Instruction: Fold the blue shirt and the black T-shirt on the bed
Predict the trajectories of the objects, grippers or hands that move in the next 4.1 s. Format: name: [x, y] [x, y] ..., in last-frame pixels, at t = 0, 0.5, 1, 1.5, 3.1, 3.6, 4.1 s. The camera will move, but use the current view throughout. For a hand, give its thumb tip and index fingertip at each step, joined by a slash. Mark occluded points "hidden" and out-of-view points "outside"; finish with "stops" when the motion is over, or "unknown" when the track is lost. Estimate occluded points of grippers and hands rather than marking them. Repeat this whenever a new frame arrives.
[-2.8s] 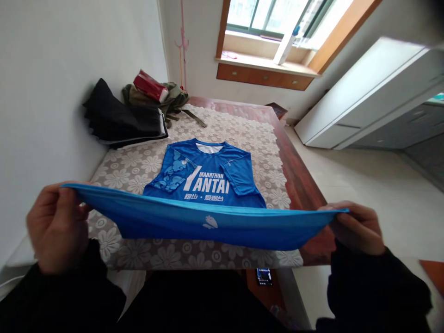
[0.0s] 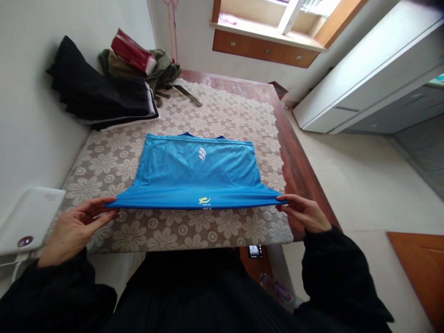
blue marathon shirt: [200, 176] [200, 186] [202, 161] [201, 163] [202, 157] [201, 166] [201, 166]
left hand: [118, 212]/[116, 202] [109, 220]/[112, 221] [139, 137]/[140, 137] [147, 141]/[139, 132] unknown
right hand: [280, 209]/[277, 201] [285, 215]/[280, 216] [257, 150]/[255, 151] [252, 153]/[253, 144] [257, 178]/[245, 157] [241, 157]/[237, 150] [226, 167]/[232, 151]

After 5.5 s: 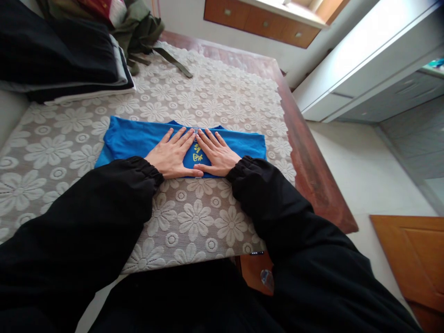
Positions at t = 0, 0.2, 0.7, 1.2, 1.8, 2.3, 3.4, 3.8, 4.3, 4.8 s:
left hand: [204, 171]/[196, 133] [200, 173]/[194, 133] [199, 171]/[194, 134] [198, 174]/[195, 134] [199, 173]/[195, 134] [199, 172]/[198, 133] [198, 172]/[197, 133] [198, 172]/[197, 134] [199, 172]/[197, 134] [113, 132]/[98, 132]
right hand: [192, 168]/[194, 137] [194, 177]/[193, 138] [194, 180]/[191, 137] [195, 179]/[193, 137] [199, 178]/[197, 135] stops

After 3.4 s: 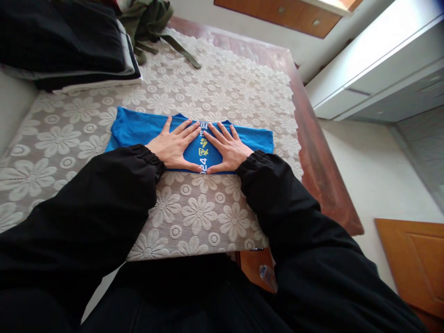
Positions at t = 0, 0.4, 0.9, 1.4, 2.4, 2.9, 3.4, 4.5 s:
blue marathon shirt: [198, 147] [198, 147] [198, 147] [198, 147] [196, 145] [196, 147] [193, 143] [167, 138]
left hand: [203, 167]/[204, 127] [203, 167]/[204, 128] [204, 167]/[203, 128] [120, 123]/[104, 123] [137, 138]/[118, 129] [123, 126]/[125, 133] [137, 133]/[118, 101] [147, 86]/[123, 32]

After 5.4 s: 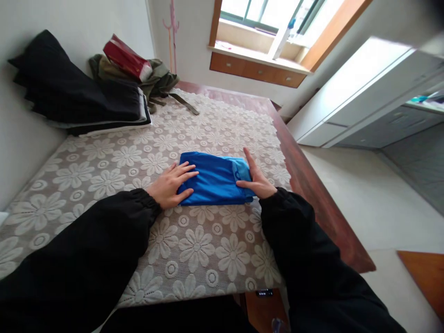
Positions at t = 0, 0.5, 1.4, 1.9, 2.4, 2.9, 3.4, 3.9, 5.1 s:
blue marathon shirt: [214, 179] [216, 180] [215, 180] [214, 179] [216, 179] [219, 176] [257, 143] [275, 144] [284, 146]

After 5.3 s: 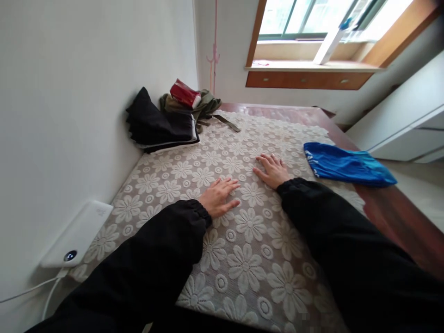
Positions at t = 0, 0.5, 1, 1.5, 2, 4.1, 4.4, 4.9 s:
black T-shirt: [158, 123] [158, 123] [155, 115] [226, 177] [231, 165] [237, 160] [234, 162] [234, 163]
left hand: [238, 202]/[240, 186] [186, 134]/[183, 129] [177, 98]/[177, 98] [199, 165]/[199, 158] [194, 173]/[194, 168] [182, 149]/[173, 133] [191, 151]/[193, 146] [187, 147]/[186, 146]
right hand: [255, 168]/[255, 159] [254, 170]/[255, 160] [253, 170]/[253, 161] [268, 157]/[263, 155] [198, 186]/[209, 168] [308, 150]/[315, 138] [290, 155]/[283, 150] [298, 149]/[294, 148]

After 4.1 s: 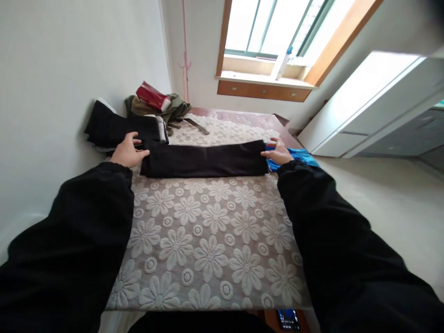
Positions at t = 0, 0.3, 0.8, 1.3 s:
black T-shirt: [206, 160] [204, 162] [203, 162] [204, 185]
left hand: [148, 151]/[139, 135] [159, 153]/[162, 148] [154, 149]/[155, 148] [125, 201]/[127, 201]
right hand: [262, 149]/[266, 139] [251, 154]/[246, 150] [256, 149]/[253, 148] [292, 191]/[293, 196]

